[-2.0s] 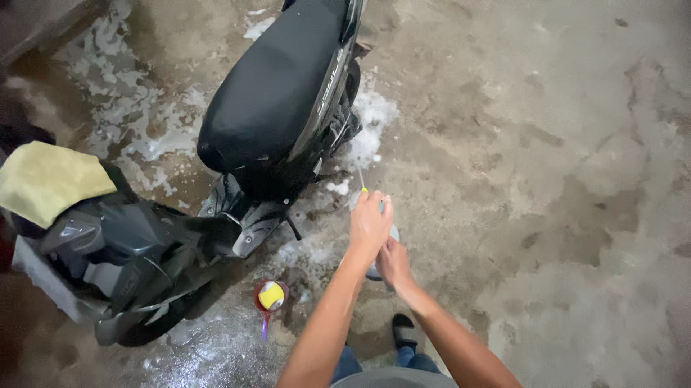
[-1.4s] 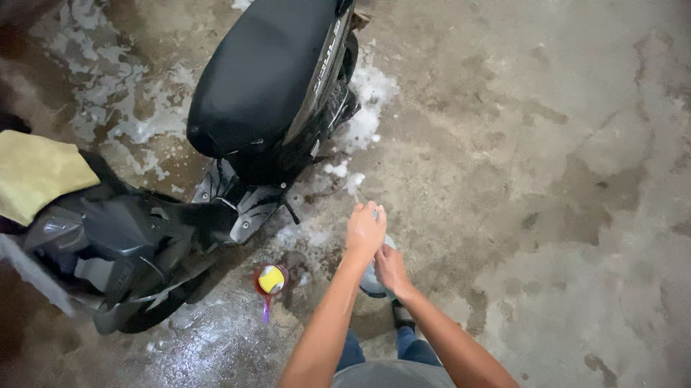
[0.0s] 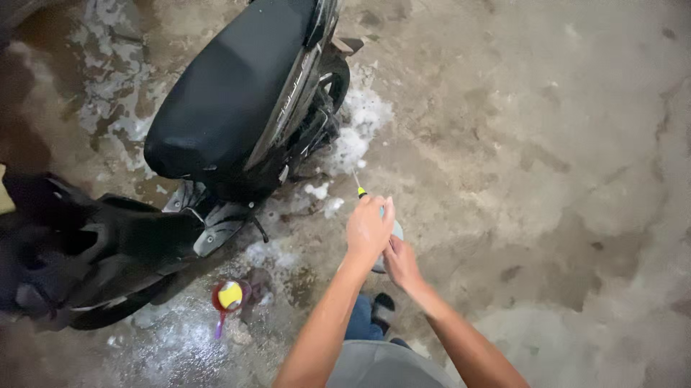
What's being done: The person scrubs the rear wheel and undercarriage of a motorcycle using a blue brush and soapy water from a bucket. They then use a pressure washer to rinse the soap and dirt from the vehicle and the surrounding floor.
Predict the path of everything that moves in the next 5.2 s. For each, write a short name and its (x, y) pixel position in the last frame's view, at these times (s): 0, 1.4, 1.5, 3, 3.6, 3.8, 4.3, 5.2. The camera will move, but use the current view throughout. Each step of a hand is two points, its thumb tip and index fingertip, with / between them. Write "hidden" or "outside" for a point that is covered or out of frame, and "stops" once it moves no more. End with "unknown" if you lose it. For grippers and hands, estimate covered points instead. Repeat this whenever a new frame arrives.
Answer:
gray pump sprayer with teal knob: (383, 237) (392, 145) (401, 139) (407, 7) outside outside outside outside
left hand: (389, 202)/(383, 208) (389, 75)/(383, 88) (396, 73)/(390, 88) outside outside outside outside outside
right hand: (383, 237)/(383, 249) (394, 129)/(395, 147) (399, 123)/(402, 142) (402, 8)/(407, 25) outside/(417, 1) outside outside outside

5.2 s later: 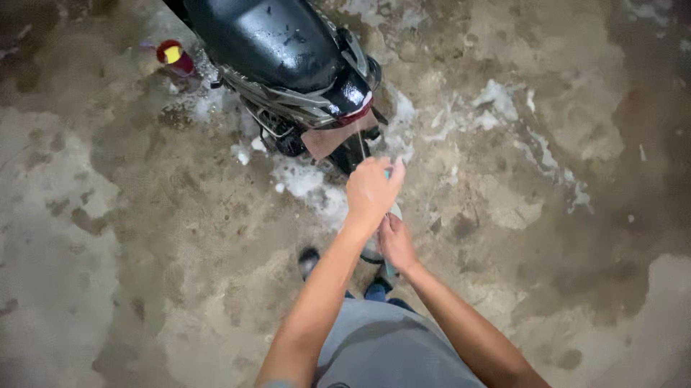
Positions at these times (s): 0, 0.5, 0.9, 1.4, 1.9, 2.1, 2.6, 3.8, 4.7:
gray pump sprayer with teal knob: (382, 221) (407, 228) (414, 263) (425, 265) (419, 252) (411, 251) (430, 250) (485, 214) (557, 138)
left hand: (401, 167)/(391, 175) (428, 180)/(415, 187) (437, 211)/(425, 214) (434, 217)/(423, 224) (420, 204)/(410, 214) (411, 202)/(401, 212) (439, 200)/(427, 208) (506, 168)/(494, 177) (581, 82)/(564, 99)
right hand: (384, 217)/(376, 231) (405, 225)/(403, 234) (412, 250)/(406, 265) (419, 254)/(418, 270) (411, 244)/(412, 256) (403, 242)/(406, 255) (425, 240)/(423, 253) (475, 211)/(472, 224) (539, 144)/(534, 153)

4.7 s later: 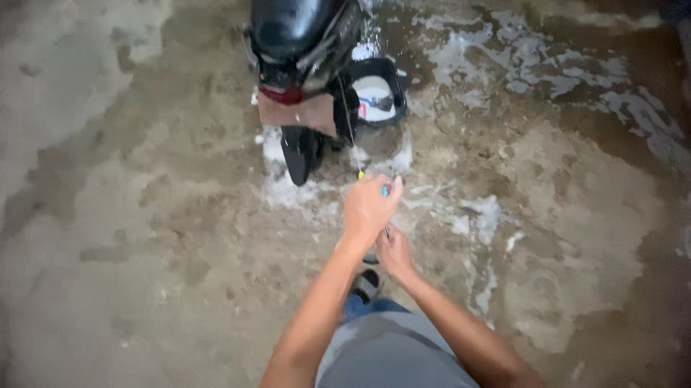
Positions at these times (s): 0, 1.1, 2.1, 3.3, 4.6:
gray pump sprayer with teal knob: (379, 226) (472, 212) (417, 212) stops
left hand: (399, 179)/(387, 188) (482, 179)/(473, 186) (416, 197)/(415, 201) (417, 212)/(410, 203) (417, 207)/(409, 199)
right hand: (380, 228)/(376, 235) (462, 223)/(455, 229) (412, 220)/(411, 212) (415, 202)/(418, 201) (416, 200)/(416, 197)

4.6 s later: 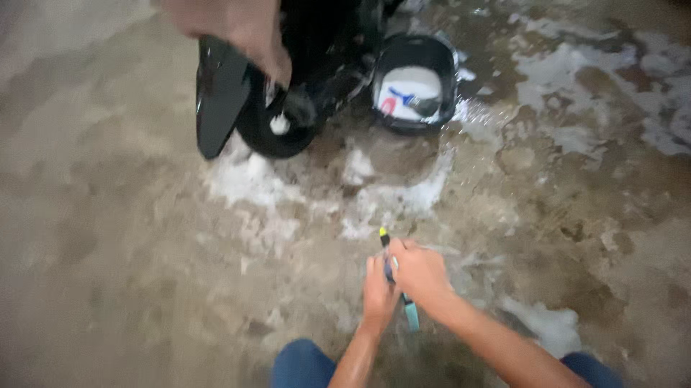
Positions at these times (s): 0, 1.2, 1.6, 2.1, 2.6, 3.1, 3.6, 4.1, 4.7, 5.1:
gray pump sprayer with teal knob: (393, 278) (394, 260) (400, 268) (402, 266) (417, 260) (418, 252) (410, 254) (408, 254) (412, 255) (407, 254)
left hand: (400, 277)/(388, 256) (389, 255)/(377, 238) (400, 265)/(379, 240) (400, 262)/(380, 239) (416, 253)/(398, 230) (417, 249)/(401, 225) (410, 253)/(399, 231) (406, 254)/(396, 234) (409, 248)/(401, 231) (405, 249)/(395, 233)
right hand: (397, 261)/(400, 255) (401, 263)/(397, 280) (408, 273)/(400, 285) (411, 271)/(402, 283) (422, 257)/(414, 270) (423, 254)/(414, 266) (416, 259)/(407, 271) stops

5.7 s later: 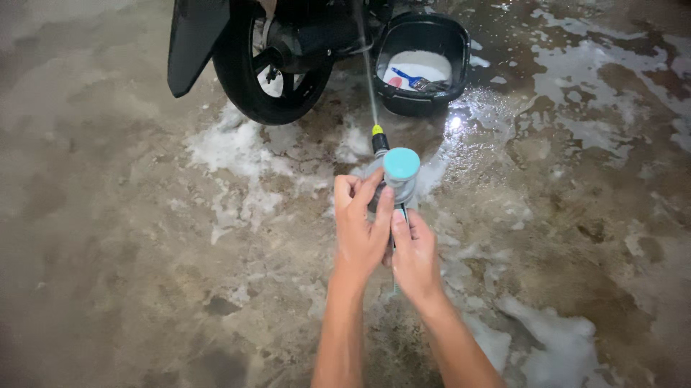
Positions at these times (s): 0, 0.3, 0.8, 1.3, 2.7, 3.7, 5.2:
gray pump sprayer with teal knob: (396, 203) (408, 203) (417, 202) (438, 179) (429, 110) (479, 111) (495, 103)
left hand: (389, 193)/(382, 170) (402, 194)/(395, 174) (413, 192)/(406, 174) (437, 170)/(425, 156) (461, 62)/(435, 61) (501, 64)/(484, 57) (523, 53)/(506, 51)
right hand: (397, 215)/(385, 228) (408, 213)/(399, 227) (419, 210)/(410, 228) (438, 192)/(425, 201) (448, 113)/(435, 132) (470, 130)/(460, 138) (488, 119)/(479, 132)

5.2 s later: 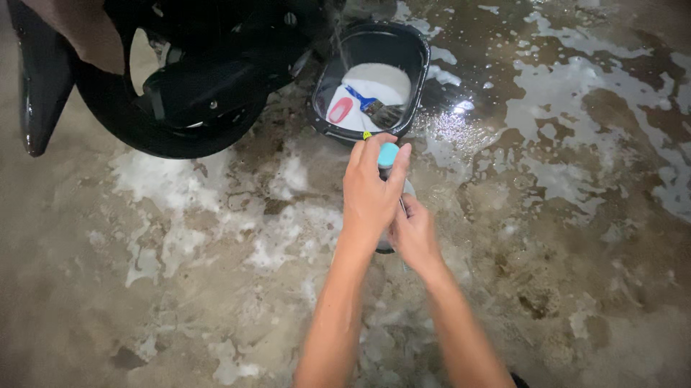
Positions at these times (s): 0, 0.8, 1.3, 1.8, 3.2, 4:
gray pump sprayer with teal knob: (390, 192) (388, 181) (393, 175) (370, 181) (278, 106) (375, 268)
left hand: (406, 151)/(392, 140) (409, 148)/(394, 132) (414, 150)/(399, 131) (393, 150)/(374, 138) outside (394, 229)/(391, 237)
right hand: (392, 200)/(385, 209) (390, 197)/(383, 200) (390, 196)/(384, 196) (371, 204)/(367, 200) (301, 149)/(293, 160) (379, 269)/(385, 275)

